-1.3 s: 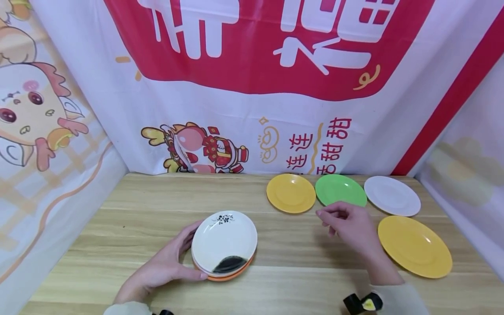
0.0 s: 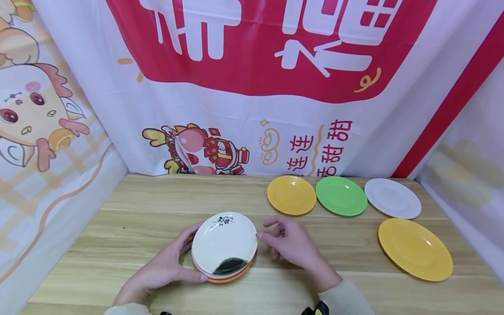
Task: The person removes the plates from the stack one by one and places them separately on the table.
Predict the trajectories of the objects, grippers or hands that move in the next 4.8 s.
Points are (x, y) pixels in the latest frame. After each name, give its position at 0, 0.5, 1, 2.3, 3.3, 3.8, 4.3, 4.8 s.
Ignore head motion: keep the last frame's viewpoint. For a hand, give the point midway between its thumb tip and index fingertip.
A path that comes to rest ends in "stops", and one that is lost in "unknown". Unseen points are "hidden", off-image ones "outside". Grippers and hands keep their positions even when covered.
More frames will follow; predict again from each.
cream plate with black floral pattern: (224, 244) (225, 244) (225, 244) (228, 244) (233, 243) (240, 240) (245, 239) (249, 236)
right hand: (256, 231) (248, 233) (247, 236) (250, 234) (255, 234) (260, 230) (265, 226) (270, 224)

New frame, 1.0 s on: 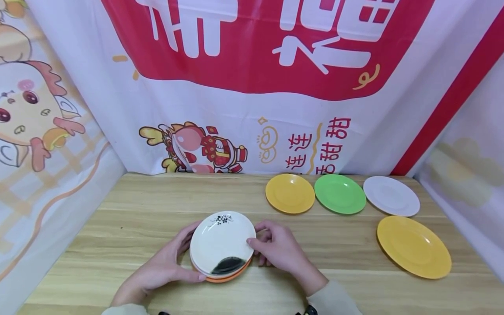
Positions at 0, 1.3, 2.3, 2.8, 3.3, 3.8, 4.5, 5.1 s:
cream plate with black floral pattern: (223, 243) (226, 243) (231, 242) (238, 240) (243, 238) (247, 235) (254, 230) (275, 230)
right hand: (246, 235) (249, 233) (253, 233) (259, 229) (263, 225) (269, 223) (276, 222) (295, 225)

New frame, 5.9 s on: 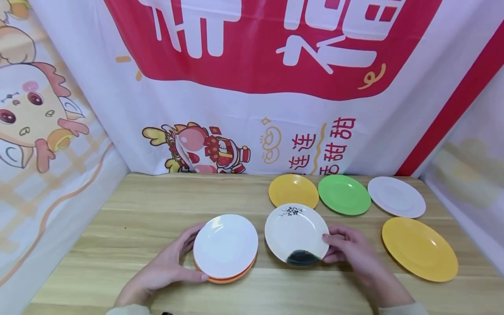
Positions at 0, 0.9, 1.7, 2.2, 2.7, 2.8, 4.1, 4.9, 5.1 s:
cream plate with black floral pattern: (298, 234) (327, 239) (341, 241) (348, 240) (352, 242) (352, 242) stops
right hand: (317, 236) (346, 245) (361, 251) (367, 250) (372, 248) (373, 248) (380, 251) (381, 252) (384, 248)

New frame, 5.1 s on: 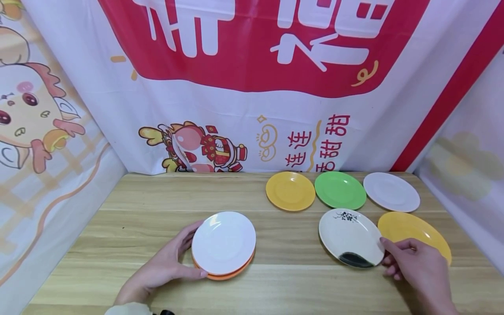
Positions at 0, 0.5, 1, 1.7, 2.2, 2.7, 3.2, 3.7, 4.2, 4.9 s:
right hand: (379, 243) (361, 232) (311, 225) (258, 237) (249, 244) stops

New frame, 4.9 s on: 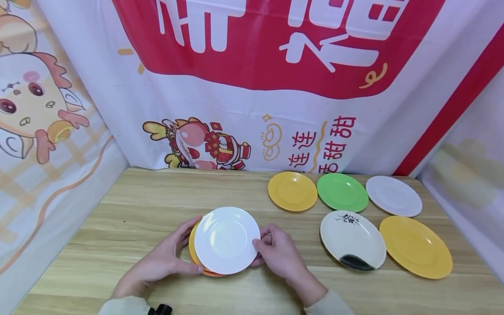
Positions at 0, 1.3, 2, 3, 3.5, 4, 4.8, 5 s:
plain white plate: (228, 241) (249, 234) (272, 232) (287, 240) stops
right hand: (250, 239) (270, 235) (292, 237) (308, 244) (311, 244) (312, 248) stops

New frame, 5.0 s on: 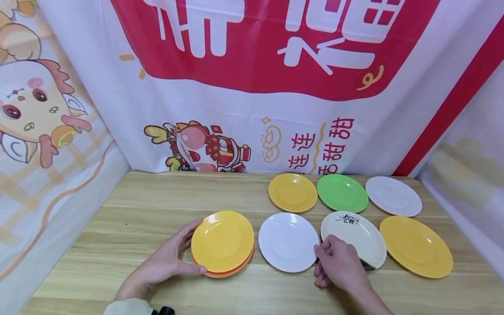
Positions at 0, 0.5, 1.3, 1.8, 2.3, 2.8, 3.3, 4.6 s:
small yellow plate: (223, 242) (223, 242) (223, 242) (223, 242) (223, 242) (223, 242) (226, 240) (234, 238)
right hand: (313, 251) (313, 251) (299, 239) (255, 237) (245, 237) (246, 239) (248, 237) (256, 230)

